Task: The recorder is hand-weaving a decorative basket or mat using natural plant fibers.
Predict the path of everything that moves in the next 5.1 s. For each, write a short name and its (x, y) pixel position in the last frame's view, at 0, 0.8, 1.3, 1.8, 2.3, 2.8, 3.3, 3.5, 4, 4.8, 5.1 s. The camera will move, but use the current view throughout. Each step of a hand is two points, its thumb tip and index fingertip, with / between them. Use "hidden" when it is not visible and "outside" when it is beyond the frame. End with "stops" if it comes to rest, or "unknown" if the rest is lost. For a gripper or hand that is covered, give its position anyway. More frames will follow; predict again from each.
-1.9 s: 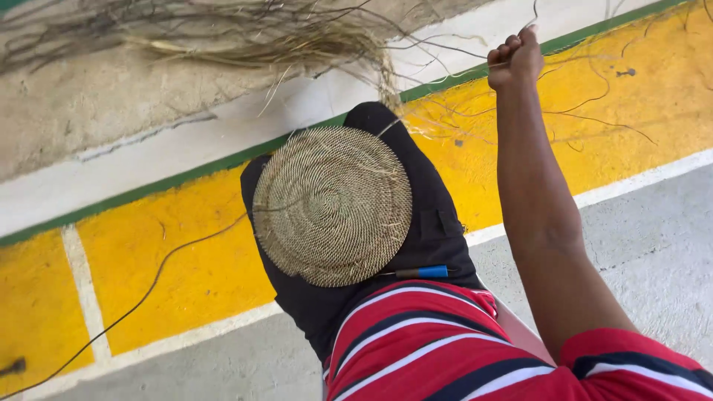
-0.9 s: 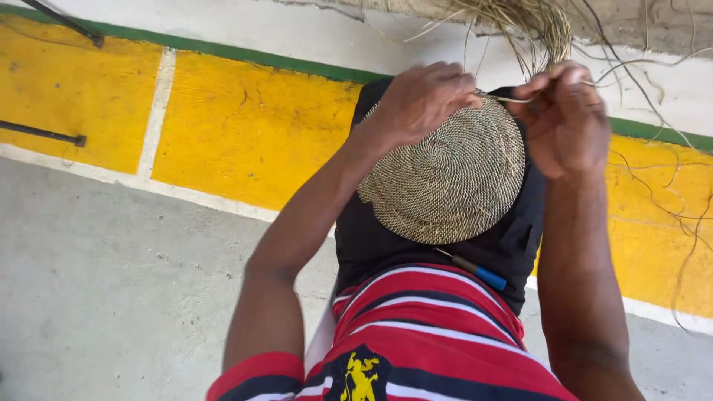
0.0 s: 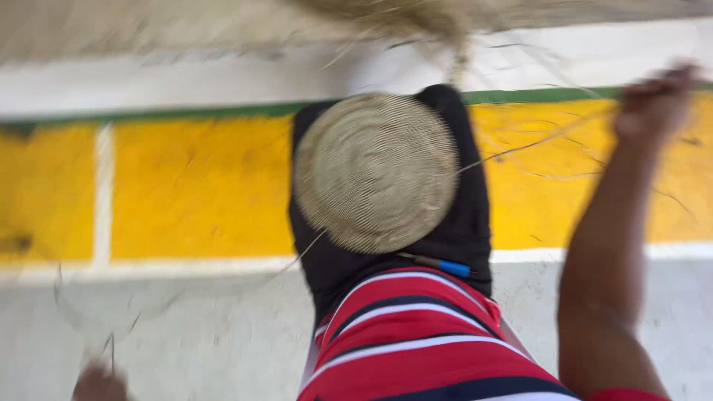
long tan fiber strand: (474, 165) (404, 181) (454, 154) (462, 138) (467, 141) (440, 130) (436, 154) (435, 154) (423, 143) (297, 56) (290, 59)
thin dark fiber strand: (134, 323) (49, 329) stops
bundle of dried plant fibers: (412, 13) (412, 13) (412, 13) (412, 13) (412, 13) (412, 13) (412, 13) (412, 13) (412, 13) (414, 13) (397, 19)
left hand: (114, 341)/(107, 337) (390, 203)/(389, 193) (138, 298)/(150, 300) outside/(14, 395) (362, 191)/(362, 176) (398, 177)/(405, 192) (404, 223)/(408, 241) (401, 227)/(403, 243) (400, 206)/(407, 213) (282, 120)/(297, 133) (277, 111)/(293, 112)
right hand: (668, 67)/(650, 79) (448, 143)/(421, 156) (579, 94)/(562, 97) (429, 135)/(412, 152) (444, 140)/(423, 153) (412, 158)/(411, 158) (427, 188)/(425, 200) (426, 191)/(420, 205) (416, 173)/(405, 189) (444, 91)/(474, 74) (430, 78)/(435, 76)

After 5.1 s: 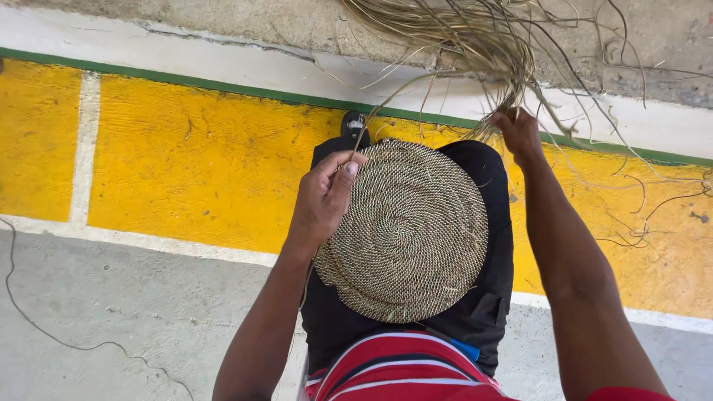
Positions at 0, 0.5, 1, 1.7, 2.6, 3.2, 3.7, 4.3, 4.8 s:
long tan fiber strand: (381, 105) (396, 87) (378, 101) (396, 147) (497, 278) (514, 243) (541, 242) (533, 256) (534, 258)
bundle of dried plant fibers: (474, 39) outside (658, 209) stops
small wooden-handled knife: hidden (498, 32) (482, 30) (609, 142) (535, 251) (562, 292) (515, 247) stops
left hand: (354, 166)/(366, 162) (348, 169)/(356, 155) (349, 153)/(359, 149) (381, 191)/(389, 188) (500, 301)/(495, 300) (492, 271)/(488, 272) (497, 279)/(494, 284) (502, 293)/(496, 294) (498, 300)/(493, 302)
right hand: (495, 116)/(498, 114) (623, 17)/(623, 3) (489, 57)/(498, 38) (571, 149)/(578, 167) (505, 260)/(500, 263) (547, 314)/(548, 301) (521, 268)/(512, 242) (520, 271)/(528, 248) (521, 267)/(530, 245)

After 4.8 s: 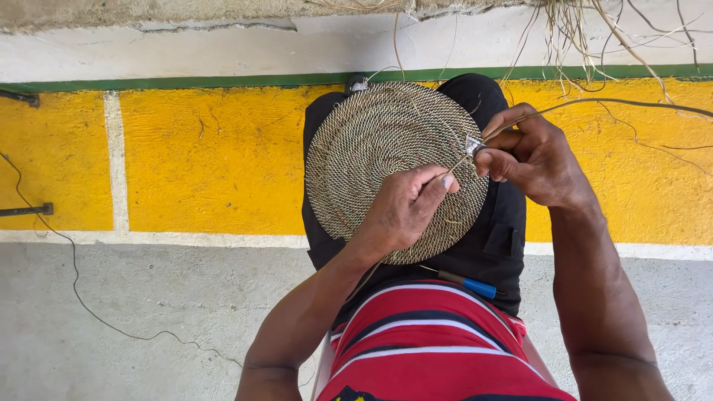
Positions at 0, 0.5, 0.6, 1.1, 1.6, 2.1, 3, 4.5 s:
round woven fiber mat: (397, 173) (397, 173) (397, 173) (397, 173) (397, 173) (397, 173) (397, 173) (411, 153)
long tan fiber strand: (490, 136) (435, 165) (441, 168) (457, 170) (465, 174) (453, 171) (393, 162) (264, 132)
small wooden-handled knife: (490, 144) (616, 118) (556, 131) (480, 163) (495, 164) (501, 151) (555, 59) outside
left hand: (450, 176)/(456, 189) (414, 187)/(423, 198) (428, 183)/(435, 195) (455, 181)/(458, 190) (459, 186)/(464, 195) (443, 186)/(448, 196) (382, 181)/(397, 175) (255, 145)/(262, 135)
right hand: (485, 155)/(492, 131) (618, 95)/(628, 83) (553, 136)/(559, 105) (475, 175)/(481, 149) (487, 177)/(491, 153) (493, 161)/(499, 134) (550, 40)/(559, 20) (436, 65)/(433, 61)

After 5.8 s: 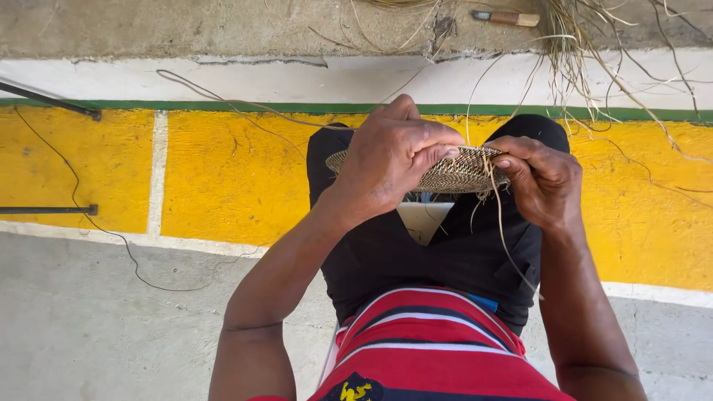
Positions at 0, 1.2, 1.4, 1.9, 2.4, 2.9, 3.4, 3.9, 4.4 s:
left hand: (456, 157)/(462, 143) (434, 178)/(445, 160) (439, 179)/(447, 160) (442, 175)/(451, 158) (447, 176)/(455, 159) (446, 173)/(452, 159) (451, 172)/(455, 158) (449, 178)/(454, 161) (452, 181)/(457, 165)
right hand: (496, 160)/(494, 150) (459, 152)/(456, 159) (460, 148)/(455, 156) (485, 162)/(476, 157) (486, 171)/(481, 163) (484, 172)/(482, 163) (483, 171)/(481, 163) (482, 172)/(480, 165) (478, 175)/(480, 165)

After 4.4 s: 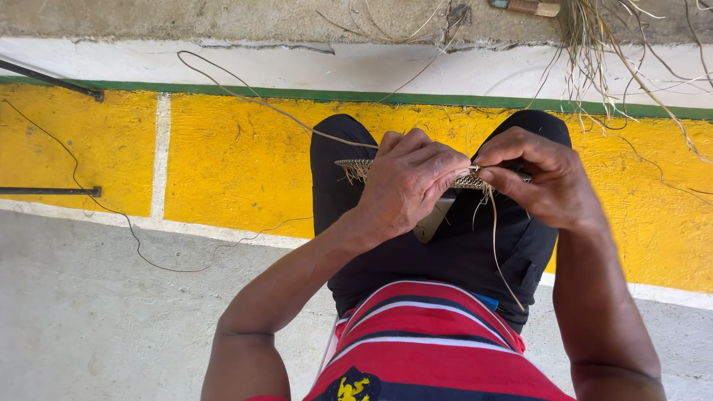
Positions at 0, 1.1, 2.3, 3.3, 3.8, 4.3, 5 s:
round woven fiber mat: (435, 174) (425, 148) (419, 140) (429, 128) (427, 129) (431, 139) (436, 136)
long tan fiber strand: (284, 114) (271, 101) (277, 95) (285, 76) (284, 76) (281, 76) (280, 91)
left hand: (460, 181)/(466, 164) (443, 127)/(465, 112) (443, 118)/(464, 100) (454, 81)/(470, 73) (450, 85)/(468, 74) (450, 112)/(470, 96) (452, 107)/(453, 98)
right hand: (488, 175)/(490, 164) (580, 158)/(580, 147) (478, 116)/(492, 120) (492, 80)/(507, 76) (478, 84)/(486, 87) (484, 93)/(475, 83) (471, 78)/(454, 67)

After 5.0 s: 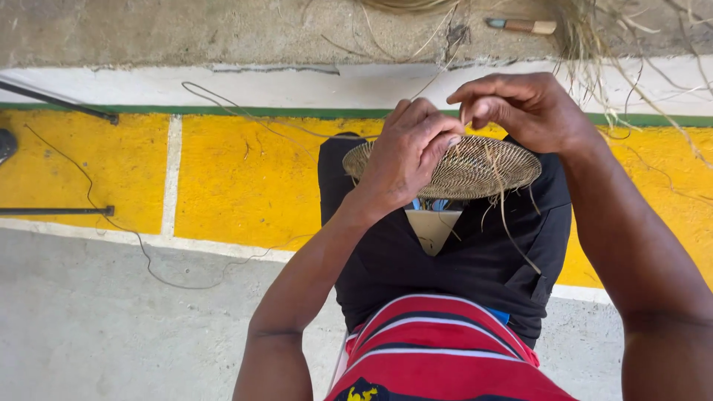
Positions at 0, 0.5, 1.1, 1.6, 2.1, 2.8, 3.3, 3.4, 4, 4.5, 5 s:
round woven fiber mat: (442, 167) (446, 172) (435, 169) (434, 171) (434, 171) (441, 187) (453, 174) (454, 174) (452, 172) (436, 175) (429, 176)
long tan fiber strand: (290, 126) (302, 126) (290, 120) (285, 123) (286, 125) (283, 136) (300, 121) (299, 125) (292, 129) (284, 128) (272, 134)
left hand: (457, 139)/(459, 131) (455, 141)/(462, 134) (450, 143)/(467, 127) (447, 144)/(466, 130) (450, 146)/(463, 129) (442, 188)/(465, 164) (455, 169)/(474, 150) (449, 167)/(469, 150) (449, 165)/(468, 153) (440, 157)/(455, 141) (440, 156)/(453, 139)
right hand: (475, 111)/(459, 99) (471, 72)/(479, 95) (477, 158)/(488, 144) (480, 143)/(492, 141) (466, 150)/(471, 143) (471, 173)/(454, 163) (461, 116)/(453, 119) (461, 117)/(459, 119) (471, 57)/(444, 76) (487, 155)/(489, 146) (465, 161)/(469, 152)

